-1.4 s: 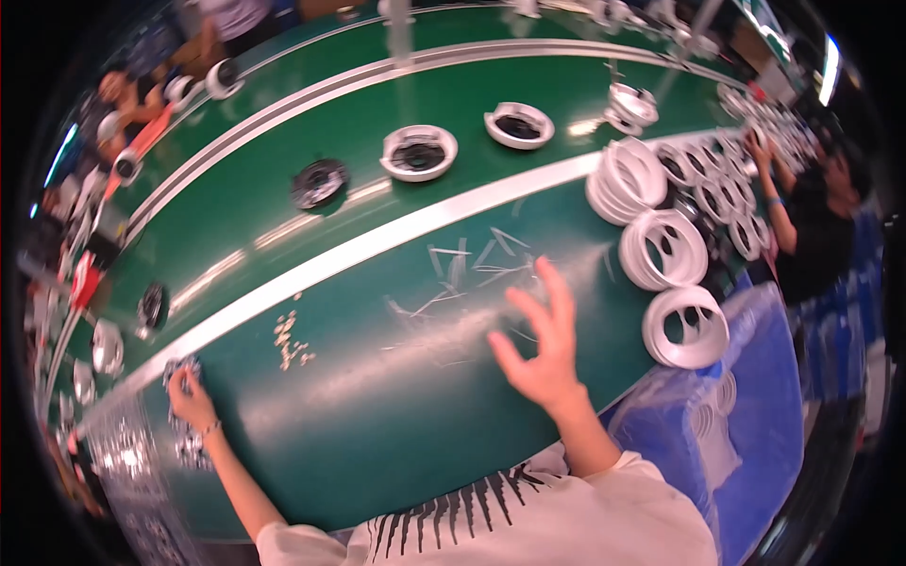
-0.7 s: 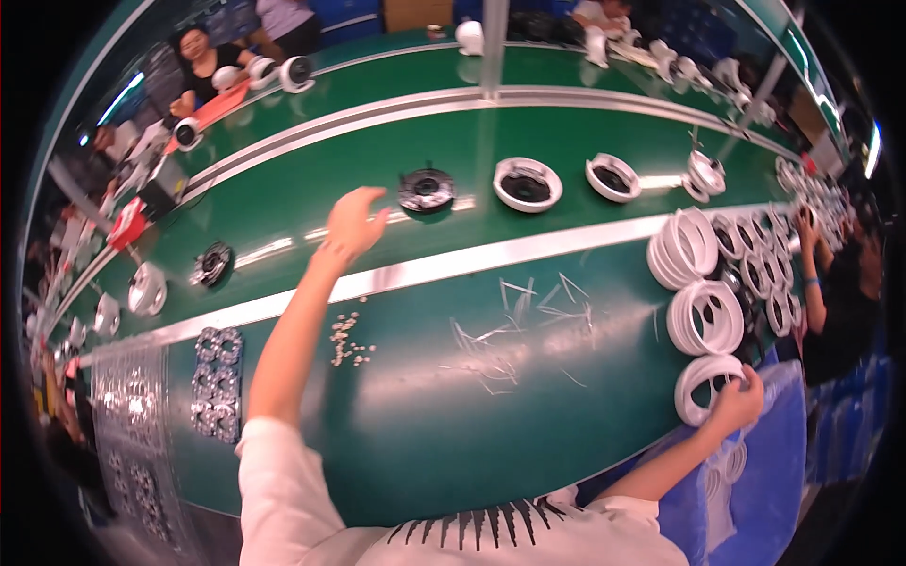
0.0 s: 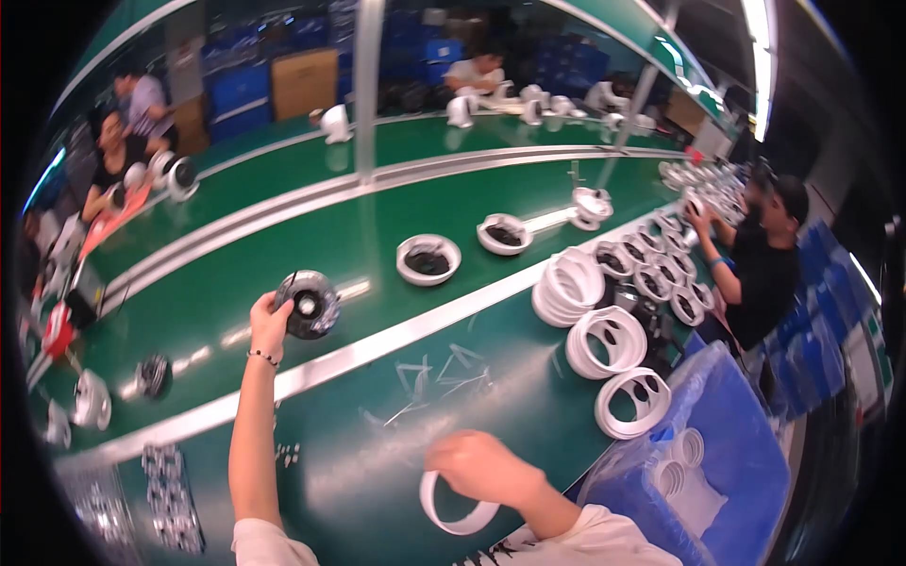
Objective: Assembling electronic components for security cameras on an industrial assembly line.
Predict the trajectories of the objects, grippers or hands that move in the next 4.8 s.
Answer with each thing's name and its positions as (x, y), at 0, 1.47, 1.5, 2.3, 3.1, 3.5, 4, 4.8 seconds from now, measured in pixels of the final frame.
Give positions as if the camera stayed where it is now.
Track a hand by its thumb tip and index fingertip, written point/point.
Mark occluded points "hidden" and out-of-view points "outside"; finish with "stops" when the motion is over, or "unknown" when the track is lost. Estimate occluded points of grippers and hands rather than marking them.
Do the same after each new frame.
black round camera module: (307, 304) (205, 463) (208, 464) (221, 448) (213, 451) (310, 421) (362, 321) (305, 325)
white plastic housing ring: (459, 499) (197, 465) (200, 465) (208, 457) (202, 456) (307, 416) (363, 316) (305, 323)
black round camera module: (153, 375) (153, 375) (153, 375) (153, 375) (153, 375) (153, 375) (153, 375) (266, 319)
white plastic housing ring: (633, 402) (633, 402) (633, 402) (633, 402) (633, 402) (633, 402) (624, 400) (577, 421)
left hand: (290, 299)/(288, 290) (257, 370)/(302, 361) (261, 371)/(302, 362) (261, 388)/(298, 369) (263, 411)/(290, 379) (275, 393)/(305, 376) (313, 288)/(335, 286) (268, 310)/(258, 297)
right hand: (450, 471)/(436, 469) (318, 449)/(328, 340) (318, 449)/(328, 340) (323, 469)/(301, 361) (291, 462)/(302, 359) (331, 467)/(335, 381) (629, 385)/(650, 378) (554, 436)/(563, 441)

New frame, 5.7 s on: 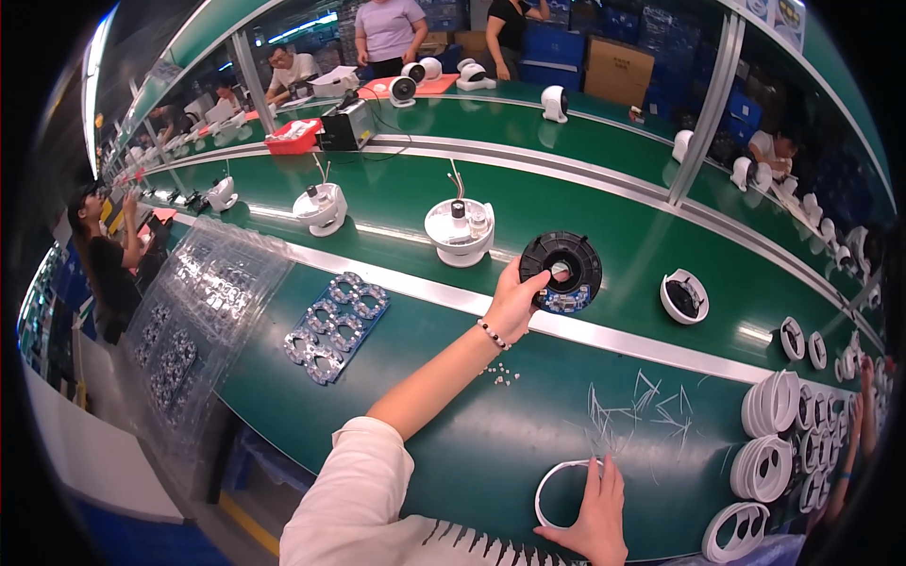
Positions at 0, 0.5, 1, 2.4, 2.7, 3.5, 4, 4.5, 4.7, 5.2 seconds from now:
black round camera module: (561, 273) (618, 354) (592, 348) (615, 357) (575, 312) (492, 259) stops
white plastic housing ring: (571, 497) (648, 360) (647, 364) (620, 360) (583, 312) (492, 257) stops
left hand: (549, 271)/(549, 253) (598, 375)/(609, 330) (556, 319)/(598, 317) (567, 335)/(604, 327) (501, 276)/(527, 270) (465, 239)/(448, 221) (355, 280)/(351, 276) (361, 286)/(354, 287) (362, 284)/(355, 286) (380, 277)/(373, 276)
right hand: (547, 528)/(596, 465) (614, 401)/(696, 334) (611, 404)/(681, 333) (551, 399)/(642, 335) (543, 432)/(625, 371) (534, 484)/(557, 450) (493, 508)/(497, 477) unknown

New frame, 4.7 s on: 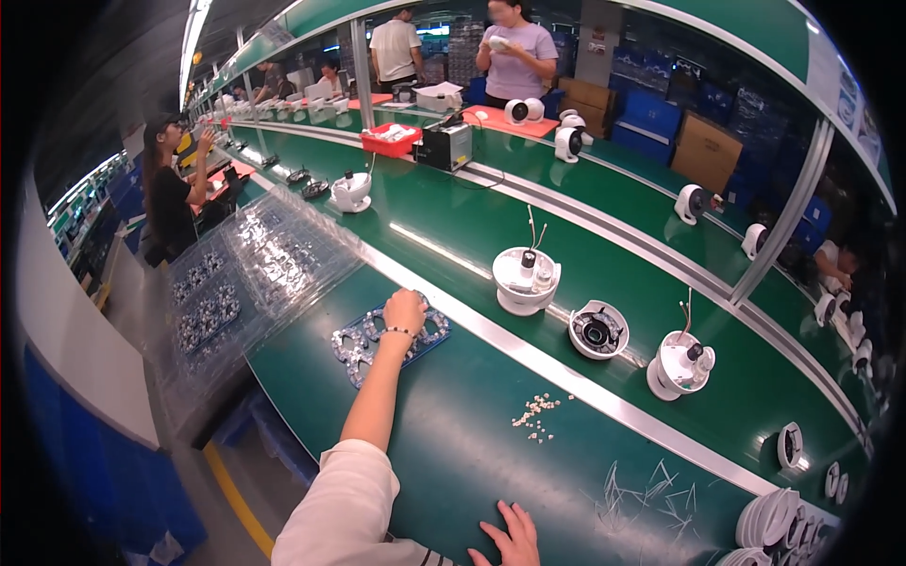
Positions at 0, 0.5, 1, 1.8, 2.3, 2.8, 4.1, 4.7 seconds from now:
left hand: (425, 306)/(418, 306) (448, 306)/(441, 303) (525, 414)/(524, 405) (423, 337)/(423, 329) (434, 337)/(430, 335) (440, 333)/(434, 332) (440, 324)/(435, 325) (435, 326)/(431, 328)

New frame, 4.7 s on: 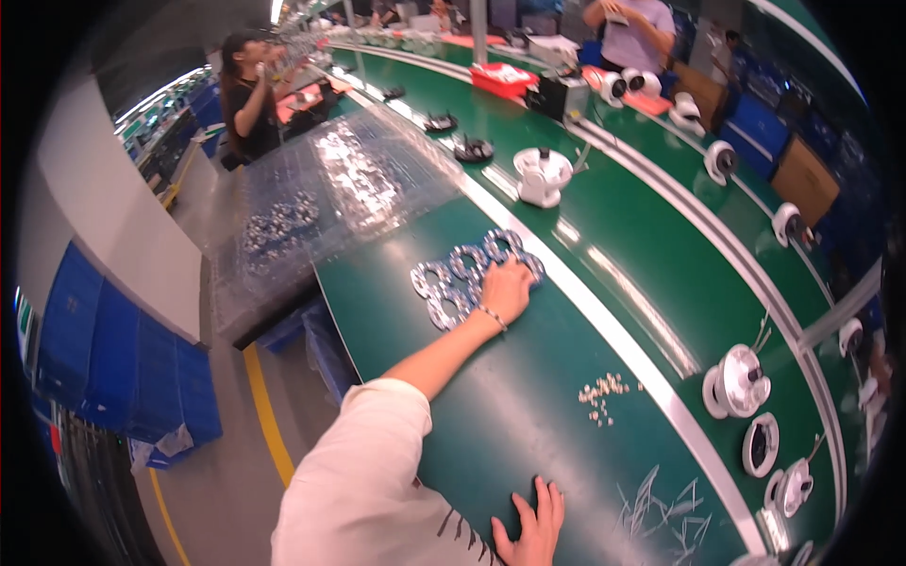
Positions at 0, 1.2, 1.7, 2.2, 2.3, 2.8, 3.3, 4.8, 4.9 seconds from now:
left hand: (529, 276)/(524, 277) (506, 267)/(501, 259) (512, 257)/(507, 254) (511, 252)/(506, 251) (511, 251)/(506, 250) (544, 276)/(541, 273) (577, 334)/(576, 326) (518, 237)/(513, 235) (535, 256)/(532, 252)

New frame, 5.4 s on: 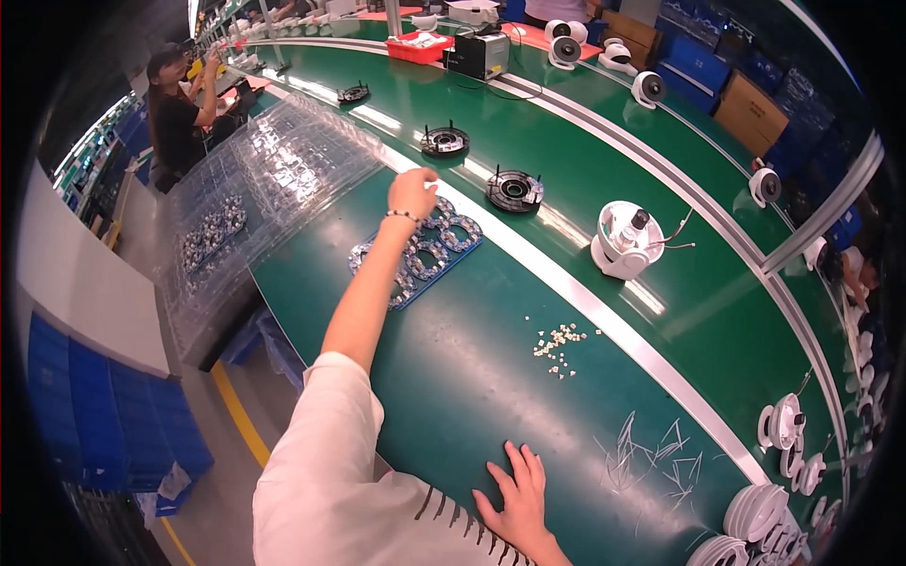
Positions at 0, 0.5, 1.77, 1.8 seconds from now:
left hand: (438, 189)/(436, 183) (433, 208)/(424, 207) (422, 193)/(413, 194) (423, 192)/(415, 194)

